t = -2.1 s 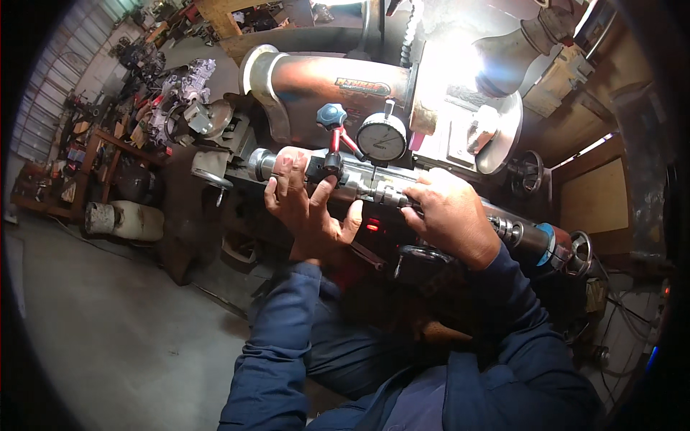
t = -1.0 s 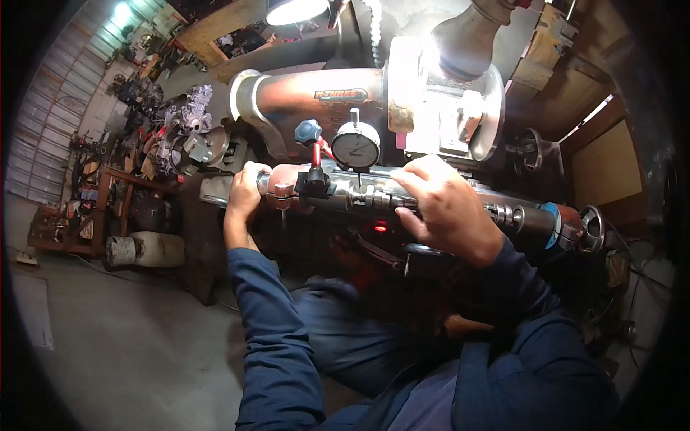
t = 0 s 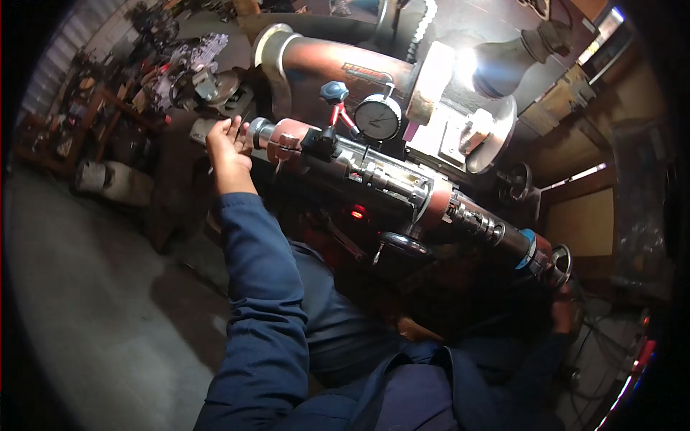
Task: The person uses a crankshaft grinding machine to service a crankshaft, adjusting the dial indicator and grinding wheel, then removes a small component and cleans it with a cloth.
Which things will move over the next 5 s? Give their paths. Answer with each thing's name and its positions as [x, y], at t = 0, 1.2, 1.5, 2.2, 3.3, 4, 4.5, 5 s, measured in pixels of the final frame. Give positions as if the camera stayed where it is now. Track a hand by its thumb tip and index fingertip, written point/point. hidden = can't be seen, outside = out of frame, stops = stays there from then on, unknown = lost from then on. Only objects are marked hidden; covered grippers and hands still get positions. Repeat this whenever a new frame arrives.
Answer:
steel crankshaft: [410, 191] [410, 191] [410, 191] [399, 188] [386, 185] [386, 185] [407, 187] [409, 191]
left hand: [227, 118]/[231, 117] [241, 107]/[245, 108] [267, 90]/[278, 118] [261, 119]/[272, 122] [344, 175]/[327, 158] [243, 125]/[252, 112] [248, 129]/[262, 116] [250, 107]/[255, 112]
right hand: [555, 287]/[558, 280] [565, 286]/[561, 286] [579, 249]/[577, 248] [398, 198]/[407, 173] [399, 197]/[402, 181] [398, 198]/[402, 182] [422, 204]/[430, 170] [582, 271]/[581, 259]

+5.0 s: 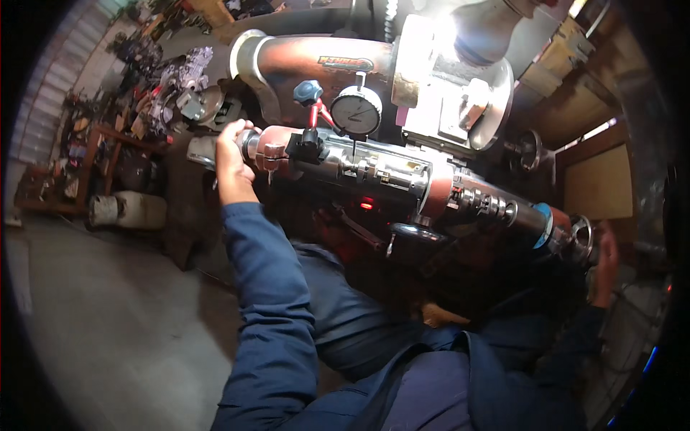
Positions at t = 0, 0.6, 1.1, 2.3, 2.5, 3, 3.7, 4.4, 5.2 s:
chrome tailstock handwheel: [582, 239] [577, 241] [580, 236] [556, 218] stops
thin metal rod: hidden hidden hidden hidden hidden hidden [560, 329] [572, 317] [592, 293]
left hand: [234, 120]/[240, 123] [224, 125]/[227, 123] [221, 125]/[223, 124] [242, 117]/[256, 119] [232, 114]/[244, 115] [275, 110]/[280, 110] [260, 116]/[263, 115] [202, 134]/[212, 128] [227, 126]/[251, 126]
right hand: [603, 239]/[600, 225] [587, 220]/[580, 214] [581, 258]/[579, 252] [558, 235]/[557, 224] [547, 284]/[567, 269] [558, 330]/[565, 325] [561, 334]/[562, 333] [504, 295]/[502, 294] [578, 289]/[575, 285]

